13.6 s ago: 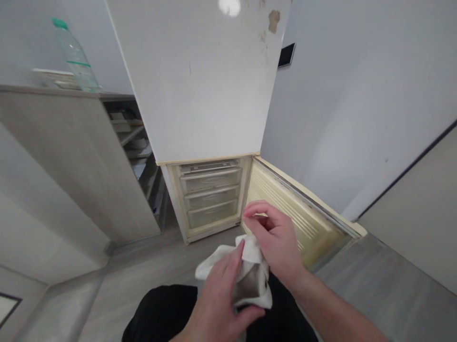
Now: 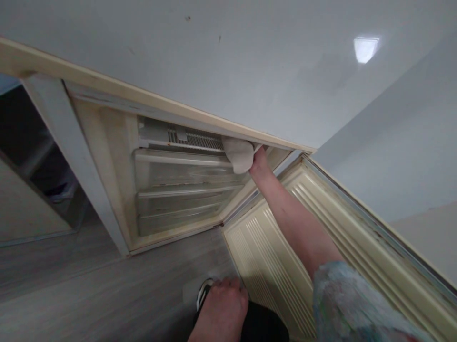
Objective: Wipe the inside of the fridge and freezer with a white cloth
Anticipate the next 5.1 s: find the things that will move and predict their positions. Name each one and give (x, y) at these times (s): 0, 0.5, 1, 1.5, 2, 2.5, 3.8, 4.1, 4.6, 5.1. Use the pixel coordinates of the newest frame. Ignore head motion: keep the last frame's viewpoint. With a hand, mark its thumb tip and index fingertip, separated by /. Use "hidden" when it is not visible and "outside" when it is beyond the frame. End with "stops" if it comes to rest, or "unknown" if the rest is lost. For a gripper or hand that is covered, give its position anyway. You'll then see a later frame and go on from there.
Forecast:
white cloth: (240, 154) (225, 217) (190, 205) (225, 239) (218, 229) hidden (171, 170) (165, 174) (164, 238) (178, 201)
white plastic freezer drawer: (187, 169) (187, 169) (198, 184) (214, 195) (214, 195) hidden (208, 219) (205, 216) (201, 211) (201, 217)
left hand: (232, 303)/(241, 304) (227, 301)/(234, 304) (211, 249)/(207, 253) (217, 239)/(220, 231) (213, 235)/(215, 227) (196, 236)/(212, 223) (243, 256)/(233, 251) (239, 259)/(234, 258) stops
right hand: (251, 136)/(244, 134) (213, 190)/(217, 180) (223, 165)/(214, 176) (239, 211)/(229, 220) (238, 209)/(225, 219) unknown

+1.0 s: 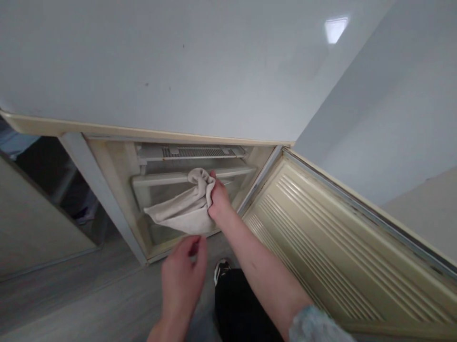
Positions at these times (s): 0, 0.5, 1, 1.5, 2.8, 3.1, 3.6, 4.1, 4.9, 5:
white cloth: (189, 206) (218, 230) (212, 223) hidden (167, 179) (167, 185) (172, 238) (181, 206) (191, 171) (192, 167)
white plastic freezer drawer: (193, 188) (205, 194) (205, 195) hidden (198, 213) (197, 211) (194, 208) (194, 212) stops
left hand: (208, 239)/(207, 244) (208, 228)/(214, 224) (206, 227)/(210, 221) (193, 229)/(206, 218) (230, 238)/(226, 238) (227, 242)/(228, 244) (226, 243)/(227, 243) (226, 241)/(227, 242) stops
right hand: (212, 169)/(207, 180) (228, 205)/(222, 214) (227, 204)/(219, 214) unknown

